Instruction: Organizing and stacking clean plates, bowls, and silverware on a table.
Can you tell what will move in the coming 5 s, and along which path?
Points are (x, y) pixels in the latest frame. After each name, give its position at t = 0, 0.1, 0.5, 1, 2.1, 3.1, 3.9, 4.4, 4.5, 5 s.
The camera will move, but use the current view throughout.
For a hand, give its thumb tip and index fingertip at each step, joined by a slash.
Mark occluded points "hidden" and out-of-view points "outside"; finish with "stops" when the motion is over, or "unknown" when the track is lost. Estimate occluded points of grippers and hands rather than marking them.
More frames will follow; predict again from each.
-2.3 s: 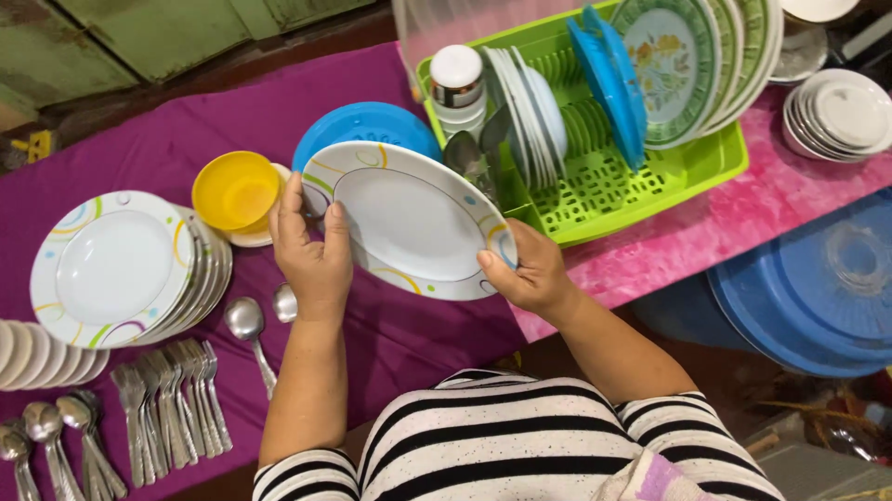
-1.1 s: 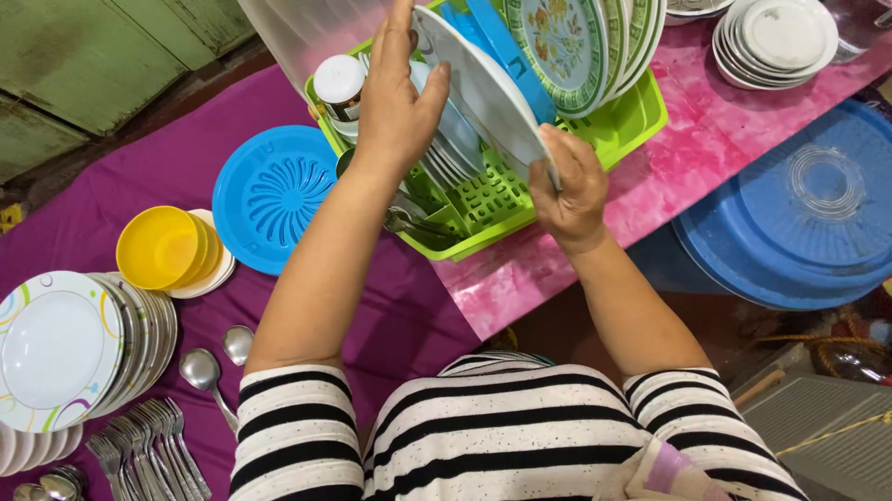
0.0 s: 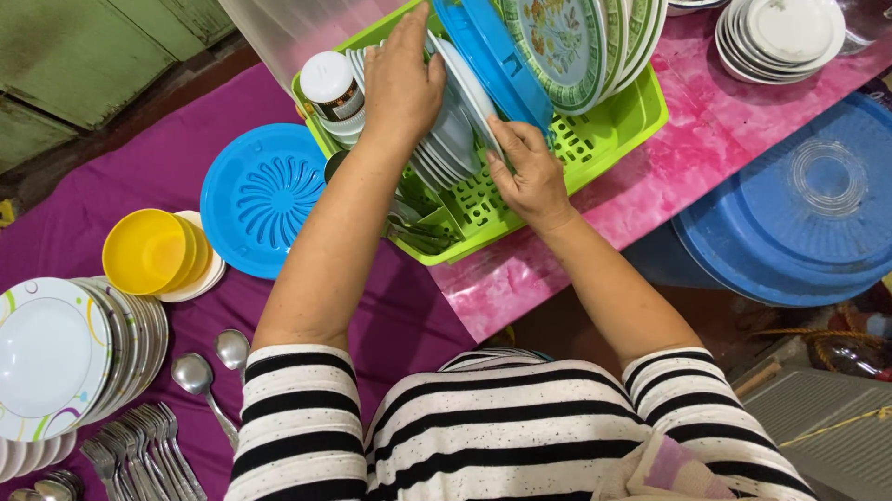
white plate with colorful swirl rim: (471, 100) (470, 101) (479, 93) (483, 88) (447, 102) stops
left hand: (437, 56)/(425, 2) (442, 55)/(432, 10) (450, 49)/(443, 1) (462, 46)/outside (408, 73)/(410, 32) (416, 101)/(409, 52) (424, 257)/(425, 242) (434, 250)/(433, 230) stops
right hand: (491, 154)/(492, 116) (487, 154)/(489, 117) (501, 140)/(503, 107) (503, 137)/(508, 103) (461, 151)/(465, 114) (462, 162)/(467, 126) (434, 240)/(429, 227) (435, 238)/(433, 232) stops

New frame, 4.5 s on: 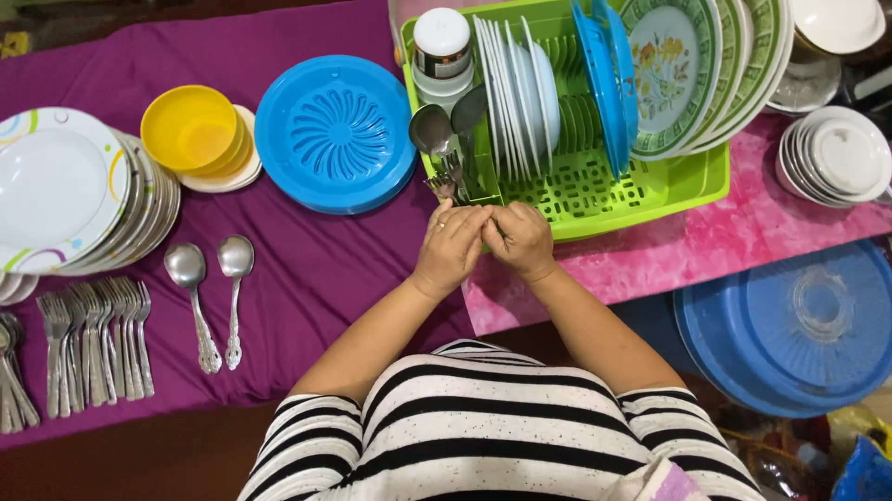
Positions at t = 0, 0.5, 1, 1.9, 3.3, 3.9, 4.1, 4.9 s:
yellow plastic bowl: (188, 128) (188, 128) (188, 128) (188, 128) (177, 119) (289, 194) (326, 236) (381, 251)
yellow plastic bowl: (231, 156) (231, 156) (231, 156) (231, 156) (236, 146) (339, 216) (374, 258) (413, 280)
left hand: (481, 228)/(491, 208) (481, 228)/(490, 206) (484, 227)/(490, 204) (295, 189)/(293, 181) (228, 162)/(216, 156) (316, 255)/(305, 245) (341, 290)/(334, 279) (386, 298)/(374, 291)
right hand: (486, 216)/(486, 212) (486, 217)/(488, 216) (487, 218)/(490, 216) (463, 235)/(466, 227) (465, 236)/(474, 219) (465, 233)/(474, 215) (464, 232)/(472, 217) (428, 260)/(440, 241)

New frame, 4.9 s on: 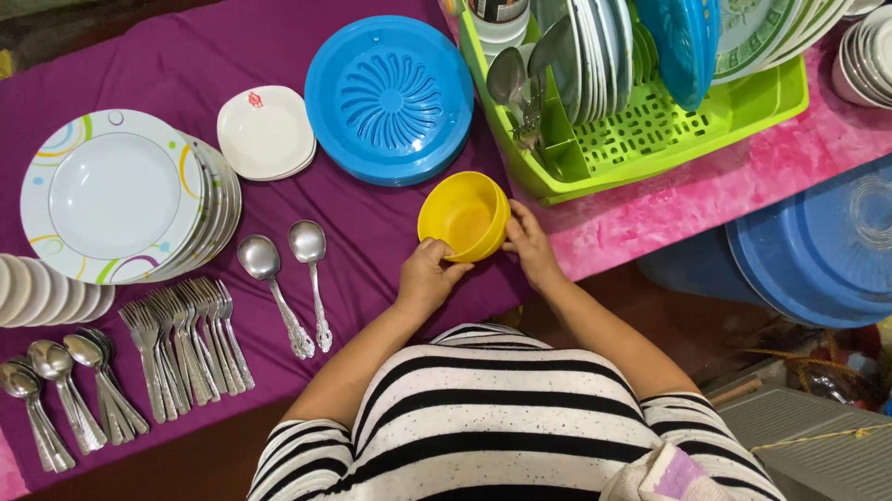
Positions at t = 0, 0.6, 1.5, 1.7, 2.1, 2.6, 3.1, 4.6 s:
yellow plastic bowl: (461, 214) (459, 214) (469, 209) (480, 211) (571, 191) (665, 139) (651, 144) (628, 131)
yellow plastic bowl: (491, 241) (485, 242) (417, 221) (422, 219) (453, 223) stops
left hand: (466, 262)/(453, 257) (468, 258)/(450, 255) (474, 263)/(462, 257) (483, 265)/(472, 256) (518, 260)/(511, 231) (552, 231)/(557, 213) (597, 199)/(597, 170) (617, 180)/(611, 143)
right hand: (508, 217)/(509, 199) (508, 206)/(498, 200) (517, 219)/(508, 197) (518, 227)/(518, 191) (605, 236)/(624, 159) (685, 195)/(713, 122) (677, 179)/(660, 118) (638, 157)/(629, 106)

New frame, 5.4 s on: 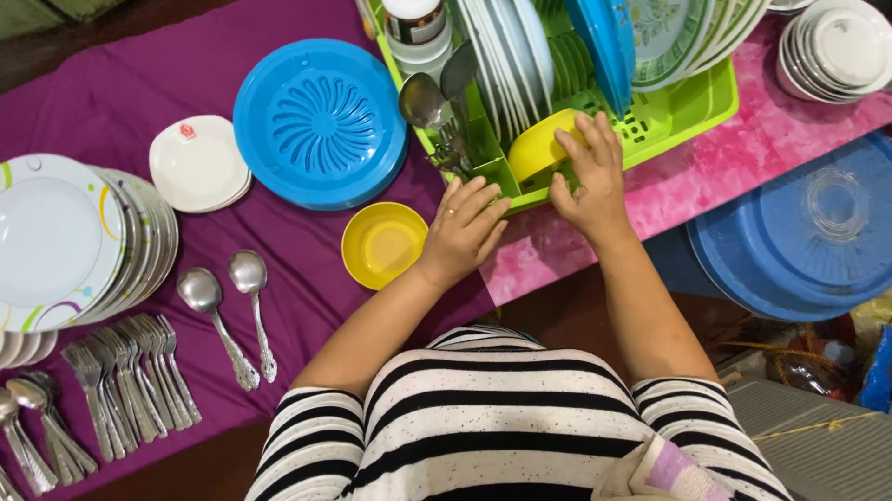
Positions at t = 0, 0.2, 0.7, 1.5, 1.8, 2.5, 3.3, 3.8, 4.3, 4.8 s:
yellow plastic bowl: (385, 245) (385, 245) (391, 246) (402, 255) (415, 261) (489, 245) (583, 208) (602, 192) (611, 184) (613, 182)
left hand: (508, 220)/(509, 199) (474, 228)/(474, 209) (375, 241)/(358, 214) (367, 258)/(366, 234) (379, 273)/(370, 236) (455, 279)/(443, 215) (542, 253)/(552, 201) (559, 232)/(579, 193) (563, 224)/(588, 184) (568, 219)/(593, 184)
right hand: (555, 172)/(557, 131) (550, 181)/(553, 152) (473, 251)/(462, 240) (441, 262)/(442, 226) (458, 261)/(450, 221) (531, 244)/(527, 201) (628, 202)/(633, 172) (644, 188)/(656, 159) (651, 179)/(663, 152) (653, 177)/(665, 151)

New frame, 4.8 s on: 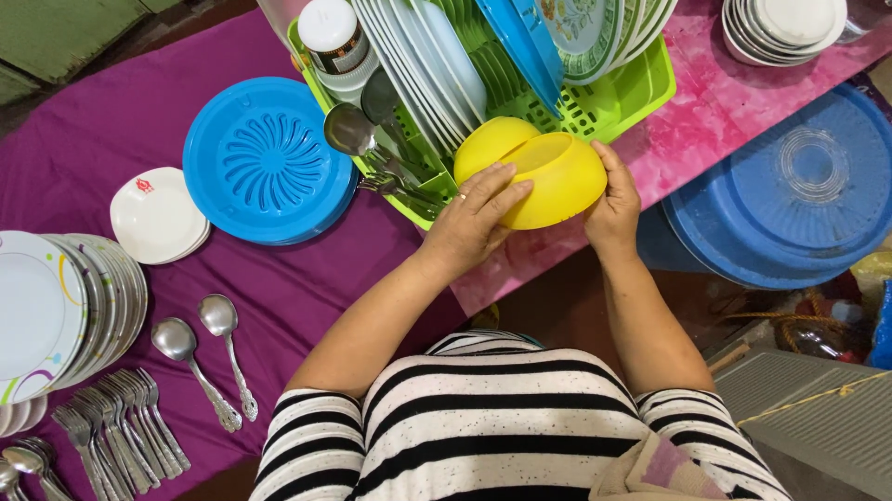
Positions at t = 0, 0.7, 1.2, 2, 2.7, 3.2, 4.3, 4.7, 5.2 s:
yellow plastic bowl: (551, 180) (534, 171) (523, 164) (519, 160) stops
left hand: (516, 221)/(528, 185) (510, 215)/(511, 169) (502, 200)/(494, 166) (497, 190)/(487, 169) (497, 189)/(487, 164) (488, 199)/(487, 183) (247, 246)/(240, 238) (214, 233)/(201, 221) (229, 221)/(207, 212)
right hand: (591, 168)/(599, 141) (562, 164)/(569, 137) (568, 169)/(555, 135) (560, 162)/(549, 130) (526, 194)/(543, 166) (470, 220)/(473, 219) (340, 287)/(319, 273) (306, 291)/(288, 281) (270, 272)/(252, 262)

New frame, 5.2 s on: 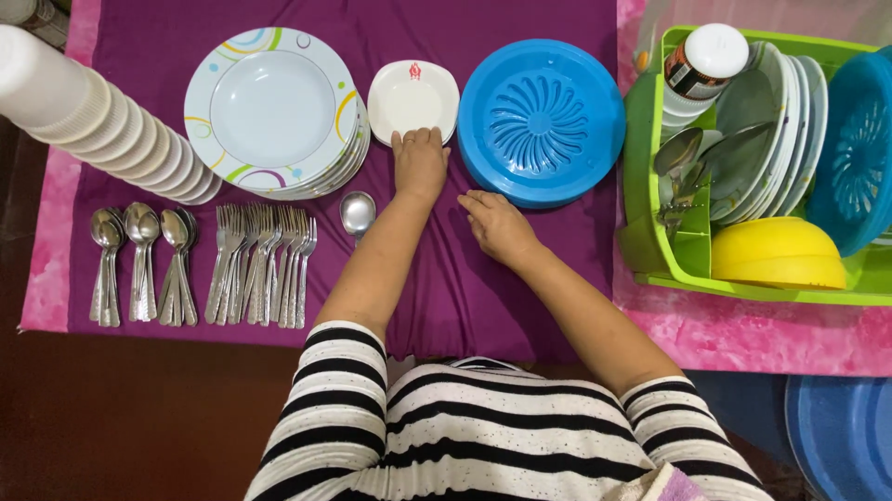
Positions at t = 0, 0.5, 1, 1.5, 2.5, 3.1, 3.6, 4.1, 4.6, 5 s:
small white saucer with red logo: (413, 102) (415, 102) (416, 106) (418, 101) (475, 141) (505, 169) (545, 204) (625, 236) (763, 290) outside
left hand: (449, 149)/(437, 129) (445, 143)/(437, 136) (440, 139)/(439, 139) (442, 132)/(441, 126) (494, 176)/(504, 160) (493, 208)/(493, 193) (483, 184)/(486, 164) (555, 208)/(556, 190) (675, 267)/(682, 250) (811, 300)/(846, 275)
right hand: (467, 216)/(457, 198) (468, 202)/(461, 183) (467, 203)/(462, 184) (468, 201)/(461, 185) (510, 153)/(494, 158) (548, 187)/(544, 178) (598, 219)/(585, 212) (680, 263)/(668, 253) (798, 304)/(817, 285) outside

